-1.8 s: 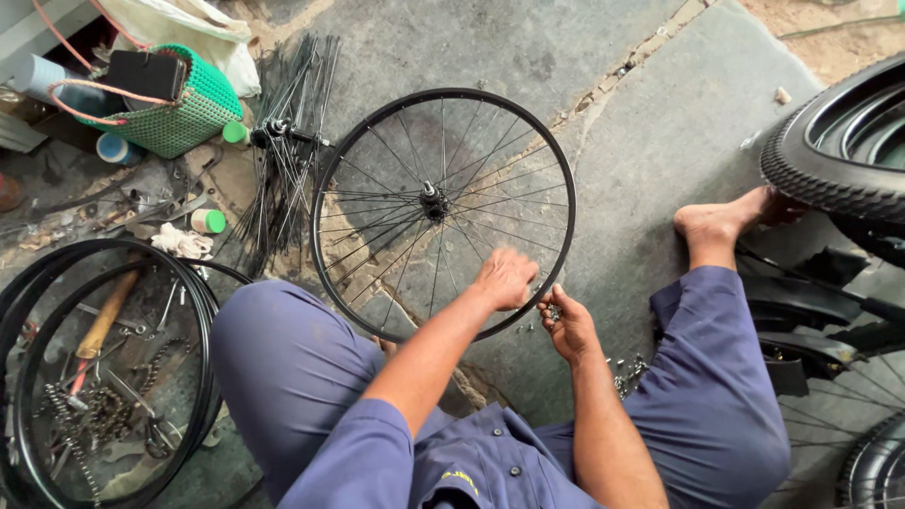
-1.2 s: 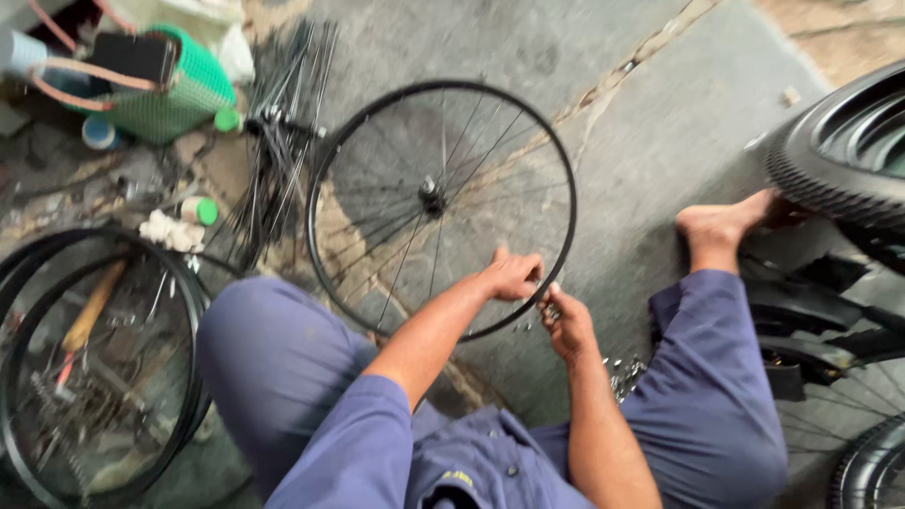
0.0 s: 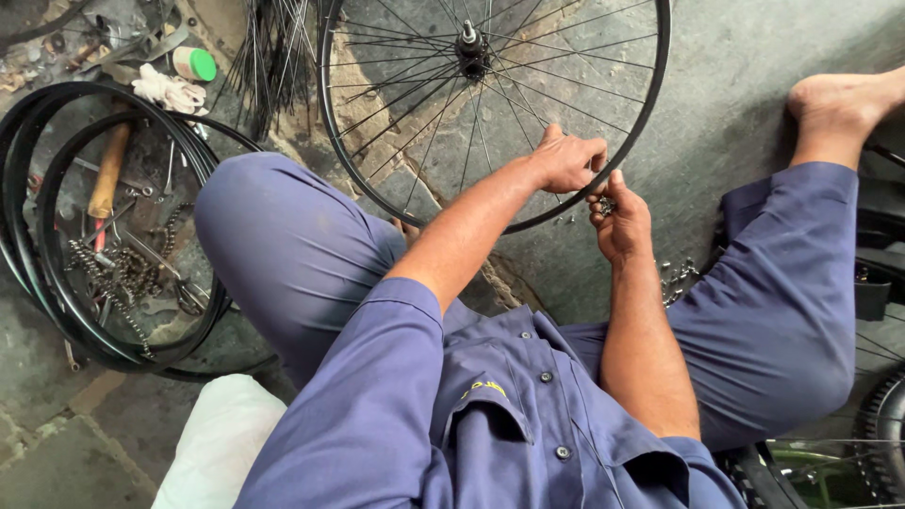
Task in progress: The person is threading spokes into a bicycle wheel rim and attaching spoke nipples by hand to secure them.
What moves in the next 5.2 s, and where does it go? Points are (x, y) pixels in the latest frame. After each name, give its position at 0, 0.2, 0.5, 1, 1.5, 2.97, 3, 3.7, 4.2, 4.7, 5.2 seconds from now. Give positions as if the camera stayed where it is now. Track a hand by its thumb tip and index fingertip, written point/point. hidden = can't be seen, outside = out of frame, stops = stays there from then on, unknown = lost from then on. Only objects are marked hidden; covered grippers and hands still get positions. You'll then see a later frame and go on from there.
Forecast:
black spoked bicycle wheel: (485, 62) (489, 65) (495, 67) (496, 65) (498, 64) (479, 55) (478, 58) (472, 72) (471, 74) (472, 75) (469, 58)
handful of silver spoke nipples: (605, 206) (600, 216) (607, 214) (608, 210) (611, 210) (605, 214) (605, 214) (590, 212) (587, 212) (596, 195) (596, 195)
thin black spoke: (519, 103) (521, 104) (545, 137) (545, 137) (545, 137) hidden hidden hidden hidden hidden hidden
thin black spoke: hidden hidden hidden (392, 110) (417, 107) (527, 114) (526, 116) (529, 116) (526, 116) stops
left hand: (589, 183)/(599, 165) (597, 188)/(600, 165) (547, 117)/(547, 110) (451, 79)/(448, 72) (467, 71)/(466, 78) (571, 165)/(564, 165) (571, 165)/(564, 164) (573, 163)/(565, 161) (571, 162)/(563, 161) (571, 162)/(561, 162) (567, 173)/(558, 163)
right hand: (618, 175)/(600, 189) (595, 186)/(596, 187) (603, 183)/(604, 186) (605, 180)/(606, 185) (606, 180)/(608, 184) (607, 190)/(602, 180) (605, 191)/(601, 181) (591, 185)/(593, 189) (584, 187)/(586, 183) (571, 187)/(578, 182) (572, 188)/(580, 188)

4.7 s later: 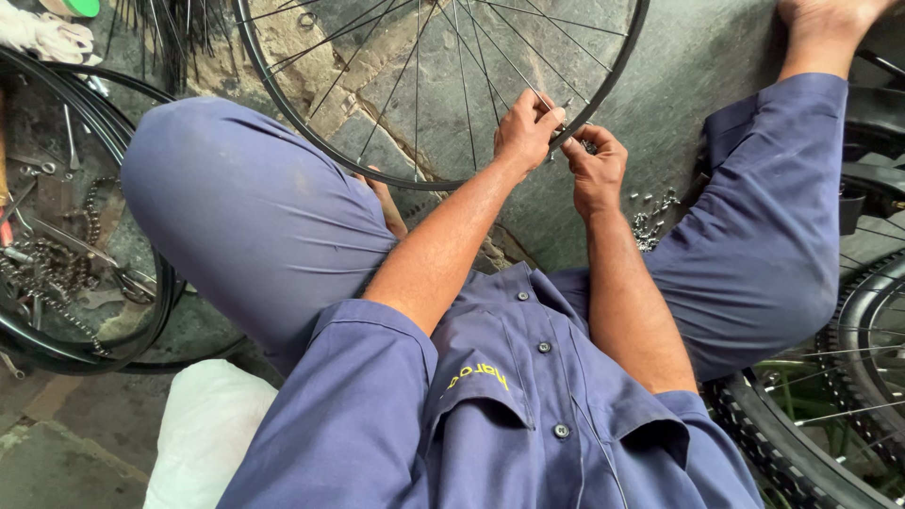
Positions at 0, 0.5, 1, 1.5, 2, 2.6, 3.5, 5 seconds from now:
black spoked bicycle wheel: (438, 6) outside outside outside outside outside outside (461, 1)
handful of silver spoke nipples: (590, 147) (589, 145) (580, 154) (572, 162) (564, 170) (573, 167) (579, 173) (581, 167)
thin black spoke: (506, 58) (500, 58) (498, 52) (502, 46) (488, 57) (493, 50) (492, 60) (514, 84)
left hand: (561, 110)/(549, 109) (556, 121)/(544, 110) (559, 116)/(540, 94) (554, 116)/(533, 95) (547, 127)/(525, 104) (554, 130)/(559, 120) (556, 139)/(549, 141) (508, 132)/(498, 126)
right hand: (562, 140)/(569, 133) (562, 140)/(570, 139) (562, 139)/(563, 135) (559, 138)/(559, 135) (559, 152)/(558, 148) (575, 146)/(567, 146) stops

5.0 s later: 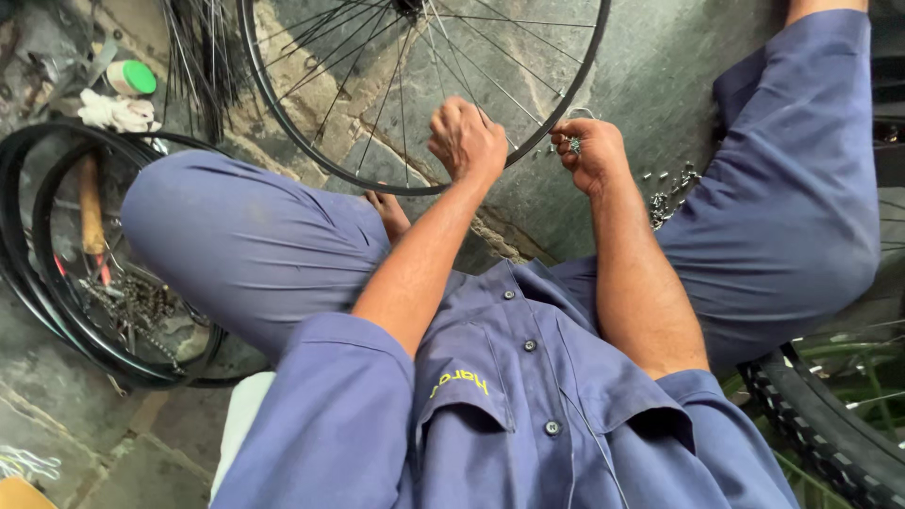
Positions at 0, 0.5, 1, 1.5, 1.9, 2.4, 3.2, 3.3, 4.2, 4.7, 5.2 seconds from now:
black spoked bicycle wheel: (417, 11) (394, 15) (395, 28) (391, 33) (395, 39) (396, 41) (397, 34) (398, 32) (388, 2) outside outside
handful of silver spoke nipples: (574, 144) (565, 153) (559, 135) (561, 137) (562, 127) (563, 114) (559, 115) (559, 114) hidden hidden hidden
thin black spoke: (452, 68) (442, 51) (423, 48) (421, 52) (421, 51) (422, 53) (425, 51) (424, 51) (376, 77) (363, 64) (373, 50)
left hand: (491, 124)/(482, 120) (523, 96)/(523, 97) (530, 86)/(526, 87) (526, 85)/(522, 84) (525, 85)/(518, 79) (528, 83)/(522, 78) (528, 86)/(520, 81) (529, 85)/(521, 80) (521, 112)/(507, 101) (522, 102)/(525, 97) (529, 100)/(525, 94)
right hand: (565, 125)/(558, 128) (556, 126)/(550, 121) (560, 104)/(551, 103) (550, 103)/(550, 104) (544, 104)/(547, 96) (540, 104)/(545, 96) (530, 108)/(539, 101) (531, 107)/(540, 100) (537, 119)/(542, 108) (536, 108)/(538, 95) (542, 109)/(534, 97)

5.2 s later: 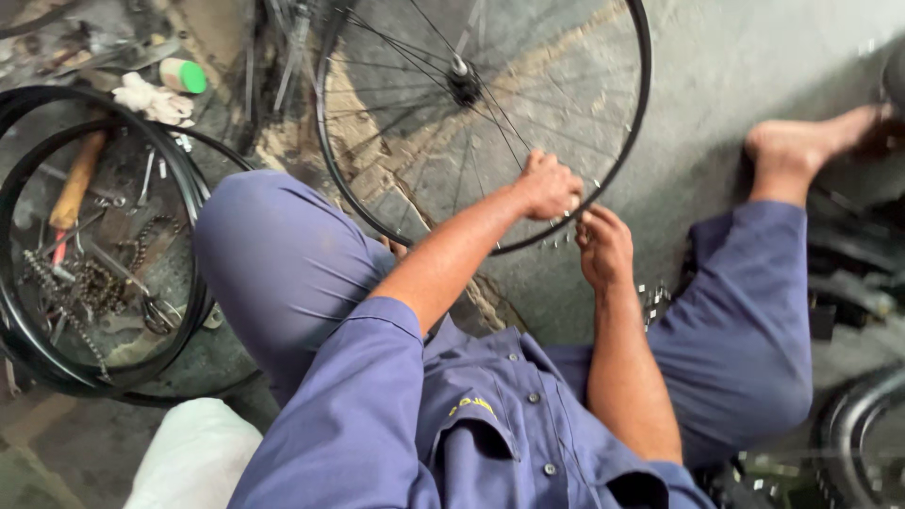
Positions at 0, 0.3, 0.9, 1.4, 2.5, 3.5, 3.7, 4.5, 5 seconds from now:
black spoked bicycle wheel: (475, 88) (479, 97) (480, 96) (481, 90) (488, 90) (494, 93) (498, 91) (493, 93) (483, 97)
thin black spoke: (506, 127) (523, 131) (529, 131) (511, 128) (549, 167) (549, 167) (549, 167) hidden hidden
thin black spoke: hidden hidden hidden hidden hidden (403, 133) (402, 138) (487, 166) (499, 152)
left hand: (576, 206)/(570, 201) (571, 207)/(568, 205) (573, 204)/(569, 203) (578, 202)/(573, 200) (537, 145)/(541, 136) (457, 153)/(446, 118) (456, 143)/(449, 127) (519, 223)/(497, 205) (543, 208)/(534, 214)

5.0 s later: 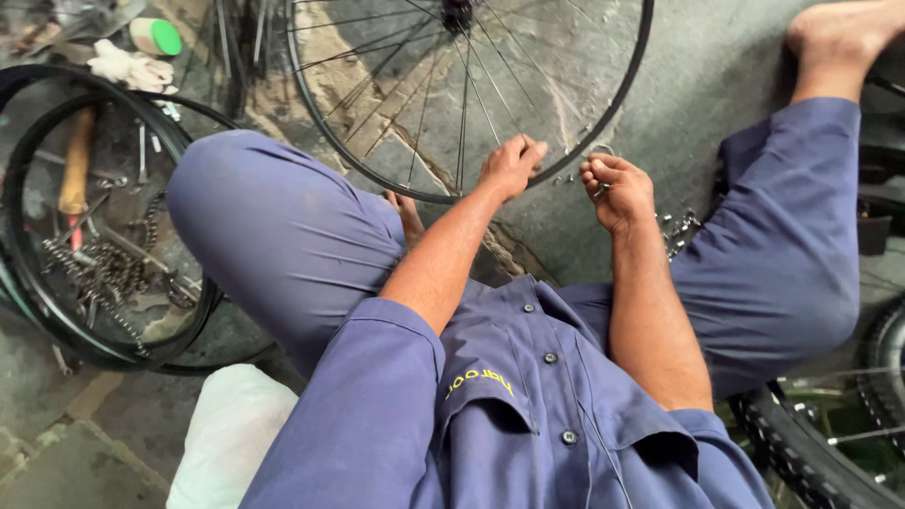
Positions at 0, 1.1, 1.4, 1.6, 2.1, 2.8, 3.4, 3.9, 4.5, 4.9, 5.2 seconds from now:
black spoked bicycle wheel: (464, 23) (461, 30) (460, 32) (459, 65) (453, 126) (477, 122) (497, 47) (472, 17) (478, 22) (464, 29) (470, 38)
handful of silver spoke nipples: (600, 188) (594, 172) (594, 170) (598, 172) (604, 175) (618, 168) (606, 177) (590, 179) (590, 190) (590, 197) (592, 190)
thin black spoke: (489, 88) (512, 81) (513, 81) (518, 89) hidden hidden (523, 93) (527, 101) hidden hidden hidden
thin black spoke: hidden hidden hidden hidden hidden hidden hidden (480, 88) (513, 83) (524, 83) (529, 78)
left hand: (543, 147)/(534, 154) (572, 132)/(560, 138) (570, 132)/(559, 137) (570, 143)/(556, 137) (577, 153)/(562, 158) (586, 150)/(569, 158) (579, 152)/(564, 142) (540, 139)/(520, 125) (544, 154)/(536, 154) (559, 141)/(554, 143) (568, 137)/(561, 139)
right hand: (595, 163)/(589, 156) (570, 163)/(577, 157) (568, 161)/(575, 160) (570, 164)/(577, 163) (577, 171)/(586, 167) (591, 169)/(602, 164) (615, 143)/(597, 163) (580, 148)/(579, 154) (601, 169)/(596, 161) (589, 167)/(589, 166) (585, 170)/(583, 164)

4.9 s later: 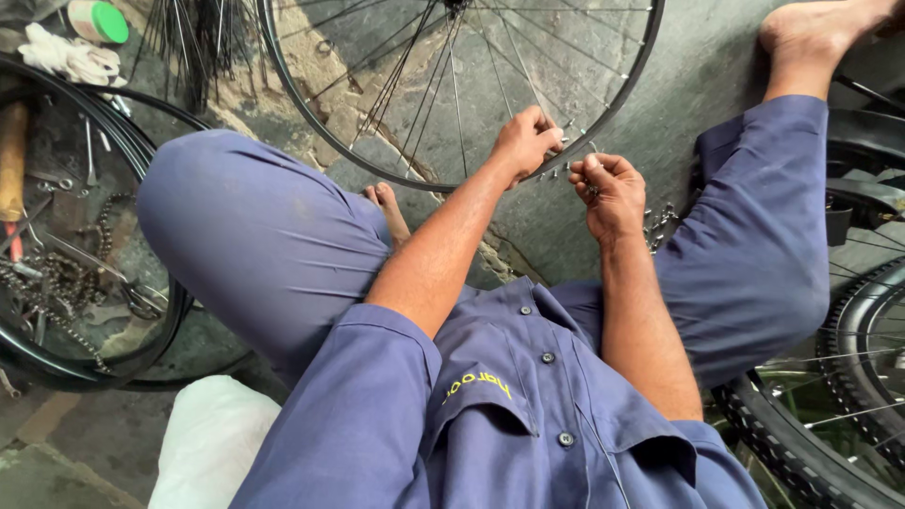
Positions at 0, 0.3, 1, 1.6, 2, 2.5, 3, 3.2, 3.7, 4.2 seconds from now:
black spoked bicycle wheel: (458, 6) (465, 17) (466, 29) (468, 33) (468, 32) (466, 12) outside outside outside outside
handful of silver spoke nipples: (591, 191) (593, 184) (599, 166) (595, 169) (593, 168) hidden hidden hidden hidden hidden
thin black spoke: (522, 68) (528, 62) (533, 65) (533, 67) (534, 68) (514, 51) (501, 46) (502, 52) (511, 39) (509, 43)
left hand: (559, 131)/(552, 133) (569, 126)/(560, 129) (570, 126)/(562, 128) (570, 126)/(562, 128) (568, 127)/(560, 129) (560, 121)/(545, 112) (560, 137)/(549, 130) (570, 136)/(563, 126) (578, 147)/(579, 138) (581, 144)/(576, 140)
right hand: (590, 159)/(590, 157) (587, 162)/(584, 156) (578, 156)/(584, 148) (570, 156)/(576, 152) (568, 153)/(575, 151) (566, 155)/(572, 150) (574, 155)/(581, 148) (579, 153)/(584, 144) stops

